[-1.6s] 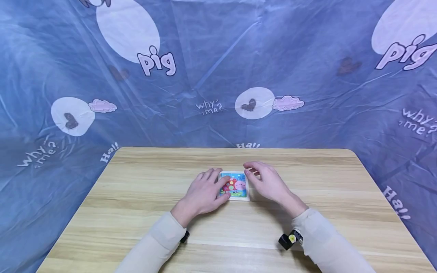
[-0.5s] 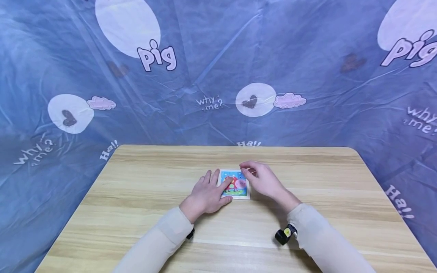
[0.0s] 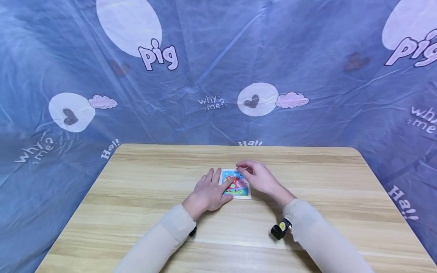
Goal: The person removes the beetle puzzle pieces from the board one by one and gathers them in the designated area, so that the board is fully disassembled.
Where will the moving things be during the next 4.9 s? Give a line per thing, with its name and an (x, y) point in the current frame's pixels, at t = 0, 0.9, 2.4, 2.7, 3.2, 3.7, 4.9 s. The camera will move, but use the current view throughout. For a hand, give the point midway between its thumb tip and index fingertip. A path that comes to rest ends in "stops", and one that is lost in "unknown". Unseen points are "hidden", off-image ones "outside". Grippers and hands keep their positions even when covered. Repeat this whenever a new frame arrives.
right hand: (242, 168) (234, 170) (228, 173) (229, 172) (229, 174) (229, 175) (231, 168)

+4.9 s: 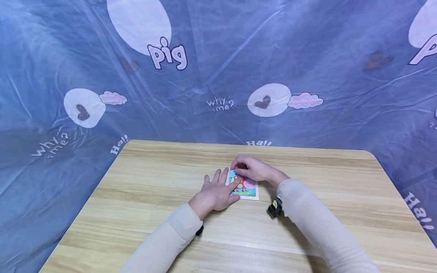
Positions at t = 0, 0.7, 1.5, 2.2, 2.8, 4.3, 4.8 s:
blue corner puzzle piece with red and yellow tip: (232, 174) (234, 172) (242, 175) (255, 171) (260, 171) (263, 178) (264, 175)
right hand: (237, 171) (238, 171) (247, 171) (261, 168) (265, 168) (269, 175) (270, 172)

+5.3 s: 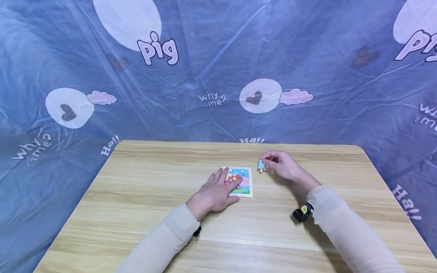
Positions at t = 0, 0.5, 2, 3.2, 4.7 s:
right hand: (268, 163) (267, 160) (252, 163) (239, 174) (235, 172)

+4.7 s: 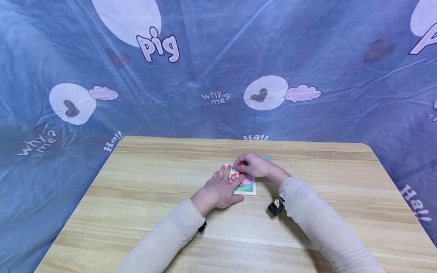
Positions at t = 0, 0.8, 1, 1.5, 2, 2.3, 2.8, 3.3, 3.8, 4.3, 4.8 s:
light blue edge puzzle piece with tabs: (236, 170) (238, 169) (238, 169) (238, 168) (238, 168) (237, 169) (237, 168) (237, 167) (242, 164) (250, 161) (259, 159)
right hand: (240, 170) (241, 170) (241, 170) (240, 169) (241, 168) (241, 168) (241, 167) (241, 164) (246, 161) (255, 158) (265, 157)

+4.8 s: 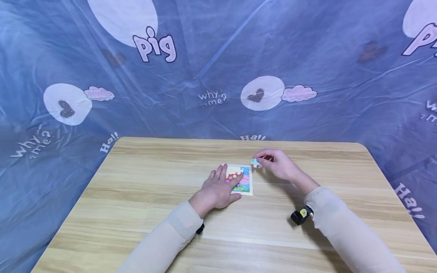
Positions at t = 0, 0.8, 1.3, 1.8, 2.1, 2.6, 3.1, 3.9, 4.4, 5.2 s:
light blue edge puzzle piece with tabs: (256, 162) (271, 164) (276, 163) stops
right hand: (262, 160) (276, 160) (281, 160) stops

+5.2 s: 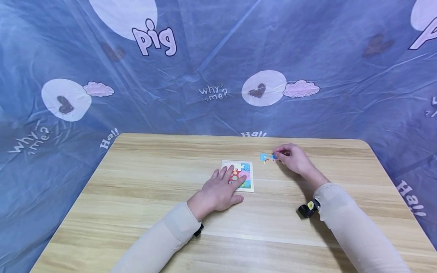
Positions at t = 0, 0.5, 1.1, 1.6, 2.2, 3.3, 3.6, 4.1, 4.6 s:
right hand: (280, 154) (271, 158) (255, 165) (249, 169) (247, 171) (249, 165) (247, 166) (246, 163) (250, 164)

